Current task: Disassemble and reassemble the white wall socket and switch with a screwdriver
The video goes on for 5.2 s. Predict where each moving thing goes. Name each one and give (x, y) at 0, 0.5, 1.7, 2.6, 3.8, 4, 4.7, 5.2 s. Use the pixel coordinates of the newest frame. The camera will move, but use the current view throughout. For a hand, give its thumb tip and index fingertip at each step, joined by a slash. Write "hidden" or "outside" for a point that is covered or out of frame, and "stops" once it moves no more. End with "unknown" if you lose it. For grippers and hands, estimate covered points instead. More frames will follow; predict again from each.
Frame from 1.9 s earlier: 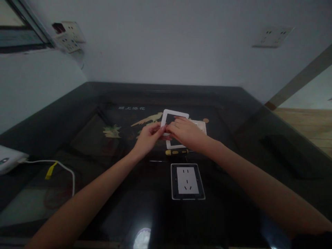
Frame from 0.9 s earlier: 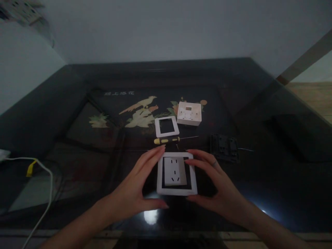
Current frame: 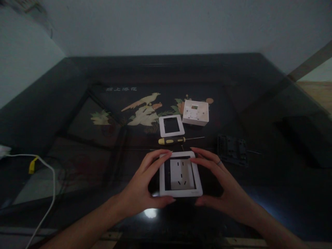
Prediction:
thin white square cover frame: (180, 174) (142, 122) (163, 121) stops
wide white socket faceplate: (172, 125) (171, 126) (193, 125) (186, 166) (182, 175) stops
left hand: (173, 201)/(172, 155) (143, 129)/(135, 114) (160, 126)/(161, 112) (178, 191)/(178, 142) (173, 195)/(176, 154) (172, 196)/(177, 154) (174, 198)/(177, 154) (175, 197)/(175, 155)
right hand: (192, 199)/(191, 163) (176, 132)/(170, 118) (199, 140)/(196, 140) (198, 203)/(196, 151) (196, 191)/(185, 163) (195, 191)/(184, 162) (196, 192)/(184, 162) (194, 197)/(186, 155)

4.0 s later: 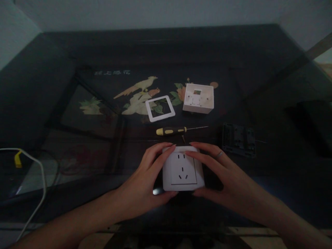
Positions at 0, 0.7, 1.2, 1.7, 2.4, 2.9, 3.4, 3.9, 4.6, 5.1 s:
left hand: (173, 189)/(178, 147) (174, 192)/(177, 146) (175, 191)/(176, 147) (174, 185)/(175, 146) (176, 186)/(174, 147) (173, 186)/(174, 148) (175, 184)/(177, 147) (172, 186)/(177, 147) (174, 184)/(178, 146) (175, 183)/(177, 146)
right hand: (197, 184)/(186, 155) (198, 185)/(185, 155) (196, 189)/(188, 147) (192, 185)/(186, 147) (190, 183)/(186, 147) (190, 184)/(185, 149) (193, 191)/(185, 145) (191, 185)/(183, 147) (189, 183)/(182, 144) (197, 170)/(188, 143)

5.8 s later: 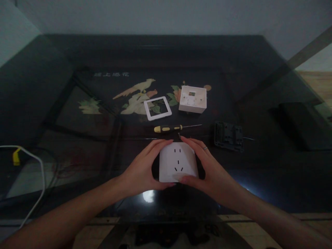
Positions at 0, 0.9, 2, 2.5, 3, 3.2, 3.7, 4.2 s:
wide white socket faceplate: (178, 162) (173, 153) (238, 97) stops
white five-hole socket unit: (178, 162) (173, 155) (236, 99) stops
open white mounting box: (193, 99) (193, 99) (193, 99) (193, 99) (193, 99) (193, 99) (193, 98) (202, 96)
left hand: (172, 183)/(173, 141) (169, 159)/(161, 133) (239, 92)/(235, 90) (237, 91)/(233, 89) (241, 92)/(238, 89) (234, 95)/(233, 86) (189, 100)/(189, 85) (196, 115)/(195, 79)
right hand: (179, 177)/(180, 140) (189, 162)/(187, 128) (242, 98)/(240, 89) (249, 92)/(246, 87) (250, 94)/(245, 91) (262, 91)/(260, 85) (197, 100)/(197, 90) (202, 116)/(206, 78)

